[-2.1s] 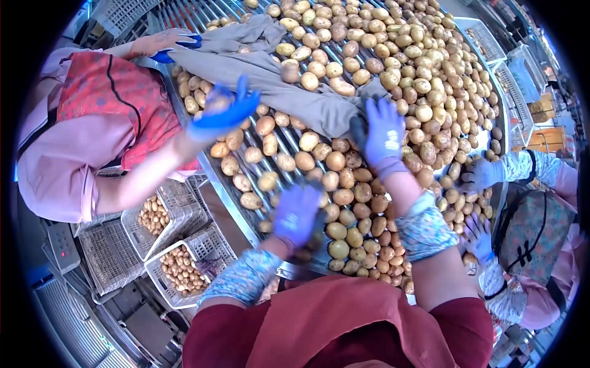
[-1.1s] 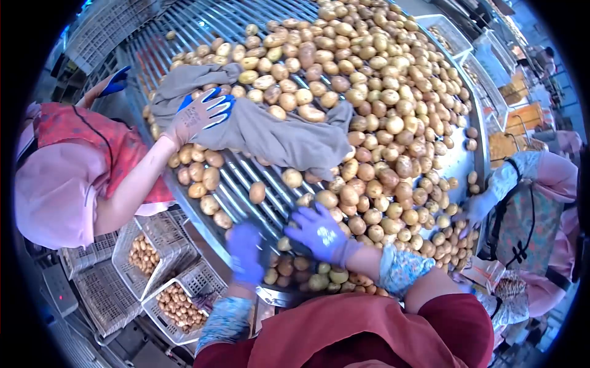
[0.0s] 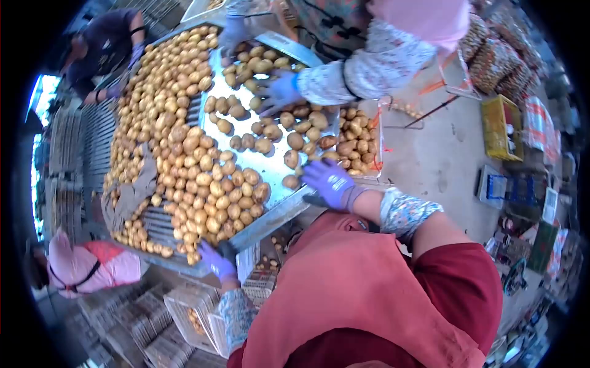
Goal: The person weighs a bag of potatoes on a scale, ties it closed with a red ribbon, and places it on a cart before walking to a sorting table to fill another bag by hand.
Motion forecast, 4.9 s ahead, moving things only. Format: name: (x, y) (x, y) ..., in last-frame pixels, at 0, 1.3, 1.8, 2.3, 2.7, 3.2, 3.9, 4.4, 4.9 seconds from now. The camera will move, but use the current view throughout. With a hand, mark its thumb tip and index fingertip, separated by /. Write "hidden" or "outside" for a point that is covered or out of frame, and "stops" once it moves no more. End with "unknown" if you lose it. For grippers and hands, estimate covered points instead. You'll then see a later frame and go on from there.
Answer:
clear mesh bag of potatoes with red ribbon: (356, 141) (356, 141) (356, 141) (363, 143) (430, 154) (489, 153) (511, 169) stops
metal bag-holder stand: (378, 143) (378, 143) (378, 143) (374, 144) (440, 151) (496, 151) (513, 168) (511, 173) (507, 171)
left hand: (223, 243)/(201, 240) (257, 160)/(249, 143) (358, 182)/(347, 190) (366, 175)/(360, 178) (457, 175)/(454, 181) (507, 141)/(507, 143) (516, 143)/(516, 143) (515, 143)/(513, 146) (533, 134)/(529, 134)
right hand: (311, 195)/(305, 179) (389, 115)/(390, 101) (358, 92)/(353, 87) (364, 94)/(355, 89) (431, 117)/(415, 114) (484, 150)/(477, 165) (505, 186)/(503, 194) (524, 181)/(521, 185) (509, 175)/(505, 182)

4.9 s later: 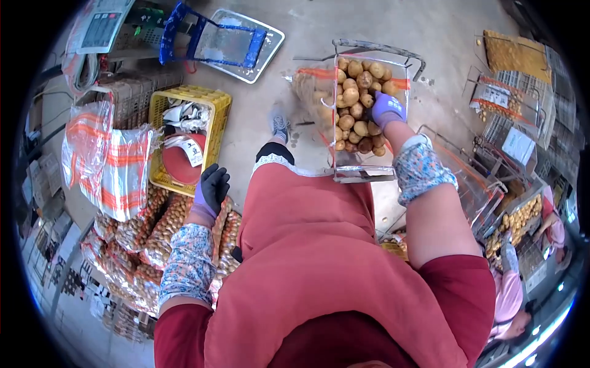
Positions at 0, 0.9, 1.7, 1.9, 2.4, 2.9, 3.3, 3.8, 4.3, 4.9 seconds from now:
clear mesh bag of potatoes with red ribbon: (361, 105) (361, 105) (361, 105) (361, 105) (361, 105) (361, 105) (361, 105) (355, 100) (354, 101) (358, 93)
metal bag-holder stand: (373, 110) (373, 110) (373, 110) (373, 110) (373, 110) (373, 110) (373, 110) (354, 105) (359, 111) (359, 111)
yellow potato: hidden (303, 149) (335, 141) (378, 184) (531, 348) hidden hidden hidden hidden hidden
brownish potato: hidden (349, 145) (359, 167) (427, 224) hidden hidden hidden hidden hidden hidden
left hand: (218, 172)/(217, 165) (287, 138)/(310, 143) (334, 154)/(335, 127) (382, 192)/(391, 155) (436, 168)/(433, 151) (367, 172)/(360, 157) (322, 126)/(301, 116) (331, 97)/(316, 111) (324, 92)/(304, 106) (328, 93)/(308, 105)
right hand: (373, 106)/(375, 94) (339, 146)/(344, 141) (357, 178)/(357, 166) (391, 179)/(370, 163) unknown

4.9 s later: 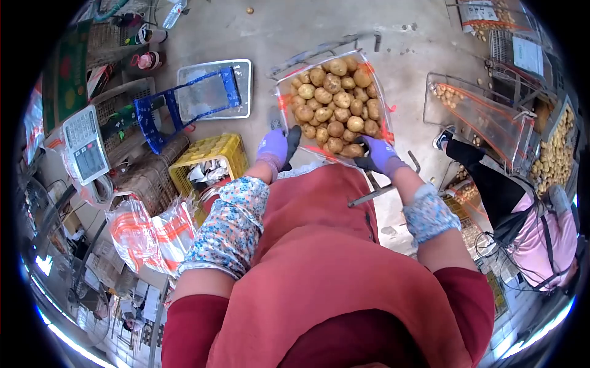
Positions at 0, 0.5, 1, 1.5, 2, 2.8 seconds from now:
metal bag-holder stand: (345, 116) (345, 116) (345, 116) (345, 116) (345, 116) (360, 96)
left hand: (302, 127)/(293, 143) (286, 126)/(276, 128) (294, 126)/(284, 126) (308, 138)/(300, 151) (308, 162)/(299, 172) (290, 152)/(286, 167)

